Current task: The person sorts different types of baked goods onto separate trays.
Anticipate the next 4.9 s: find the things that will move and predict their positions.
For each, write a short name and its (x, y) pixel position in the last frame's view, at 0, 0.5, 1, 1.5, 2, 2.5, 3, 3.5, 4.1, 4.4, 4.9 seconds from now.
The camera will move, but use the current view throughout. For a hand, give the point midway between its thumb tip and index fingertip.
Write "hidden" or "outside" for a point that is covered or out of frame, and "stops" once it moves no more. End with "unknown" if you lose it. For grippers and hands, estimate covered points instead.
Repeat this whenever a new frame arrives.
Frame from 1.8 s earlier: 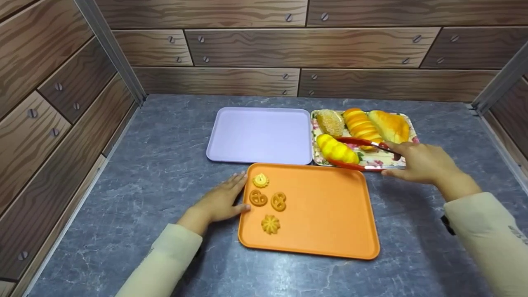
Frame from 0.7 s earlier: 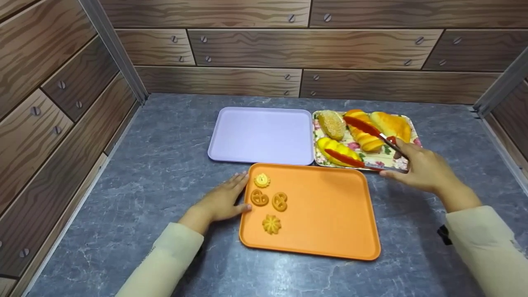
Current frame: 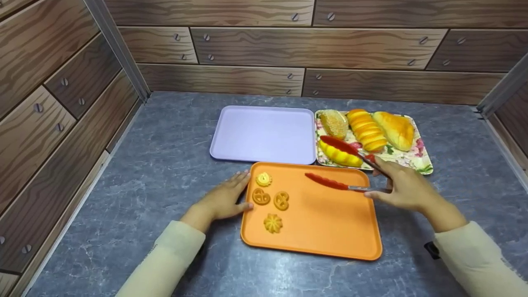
red-tipped metal tongs: (356, 172) (337, 193) (324, 213) (317, 221) (316, 221) (315, 222) (317, 205) (318, 178) (322, 149) (323, 141) (321, 139)
flower-shaped cookie: (273, 223) (273, 223) (273, 223) (273, 223) (273, 222) (272, 223) (273, 204) (279, 169) (292, 135) (296, 126) (298, 124)
right hand: (372, 179) (354, 198) (340, 214) (333, 221) (333, 223) (332, 223) (335, 210) (337, 185) (339, 159) (338, 155) (333, 152)

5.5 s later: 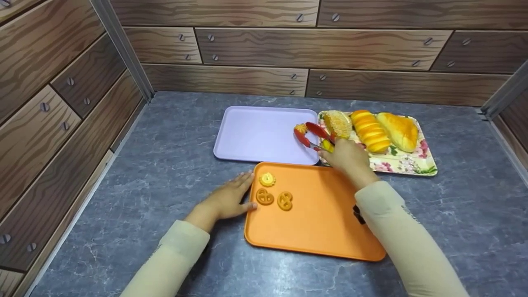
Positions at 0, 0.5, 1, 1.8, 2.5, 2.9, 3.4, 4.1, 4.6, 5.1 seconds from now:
red-tipped metal tongs: (321, 143) (320, 140) (316, 136) (309, 163) (316, 191) (319, 198) (320, 198) (322, 198) (322, 183) (323, 160)
pretzel-shaped cookie: (285, 200) (285, 200) (285, 200) (285, 200) (285, 200) (285, 200) (285, 200) (285, 199) (284, 178) (293, 149)
right hand: (333, 157) (333, 153) (333, 145) (327, 174) (333, 194) (335, 199) (338, 200) (340, 200) (339, 188) (340, 170)

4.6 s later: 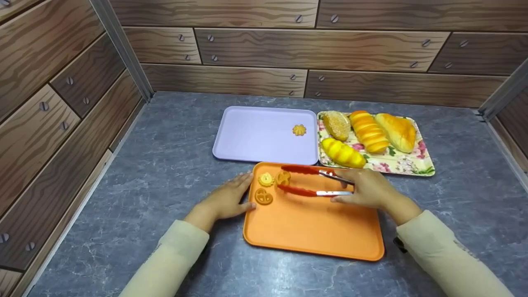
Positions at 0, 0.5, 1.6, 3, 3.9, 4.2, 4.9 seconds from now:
red-tipped metal tongs: (320, 183) (322, 161) (323, 153) (309, 163) (299, 180) (298, 183) (299, 186)
pretzel-shaped cookie: (283, 178) (292, 149) (301, 143) stops
right hand: (338, 188) (339, 170) (339, 165) (326, 173) (315, 187) (314, 189) (315, 194)

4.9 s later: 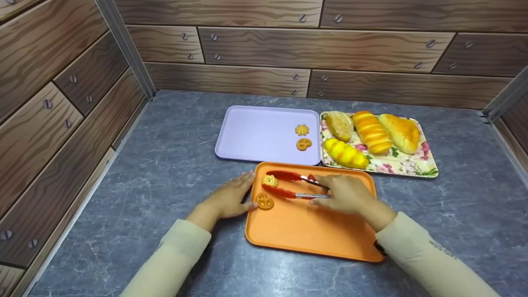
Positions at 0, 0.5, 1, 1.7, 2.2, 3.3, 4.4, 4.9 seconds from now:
red-tipped metal tongs: (301, 186) (303, 173) (305, 160) (306, 146) (308, 146) (309, 142) (306, 186) (304, 200)
round pale yellow cookie: (269, 181) (272, 164) (277, 148) (283, 133) stops
right hand: (318, 194) (319, 181) (321, 168) (319, 157) (319, 157) (326, 152) (323, 190) (321, 201)

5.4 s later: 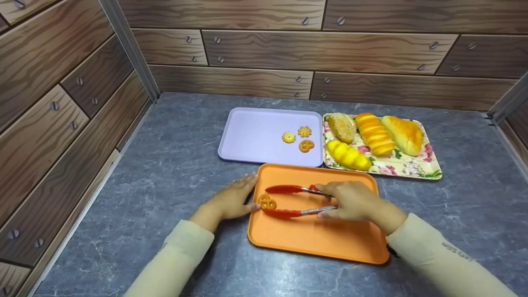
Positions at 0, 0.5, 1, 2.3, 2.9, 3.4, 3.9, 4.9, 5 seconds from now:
red-tipped metal tongs: (304, 201) (305, 202) (310, 184) (314, 160) (314, 155) (314, 148) (317, 147) (359, 142) (364, 143)
pretzel-shaped cookie: (267, 202) (268, 203) (272, 179) (287, 149) stops
right hand: (321, 203) (323, 204) (328, 190) (329, 170) (330, 167) (331, 160) (335, 158) (373, 155) (378, 156)

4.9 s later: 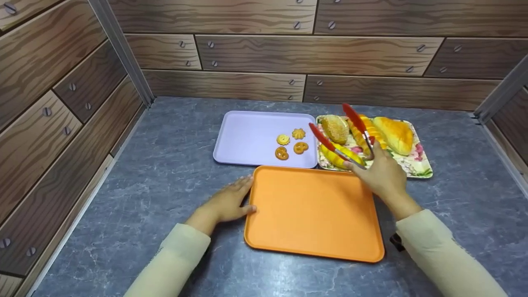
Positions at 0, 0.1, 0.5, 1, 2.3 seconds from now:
red-tipped metal tongs: (351, 143) (356, 143) (371, 149) (385, 164) hidden
right hand: (366, 155) (370, 156) (384, 162) (397, 177) unknown

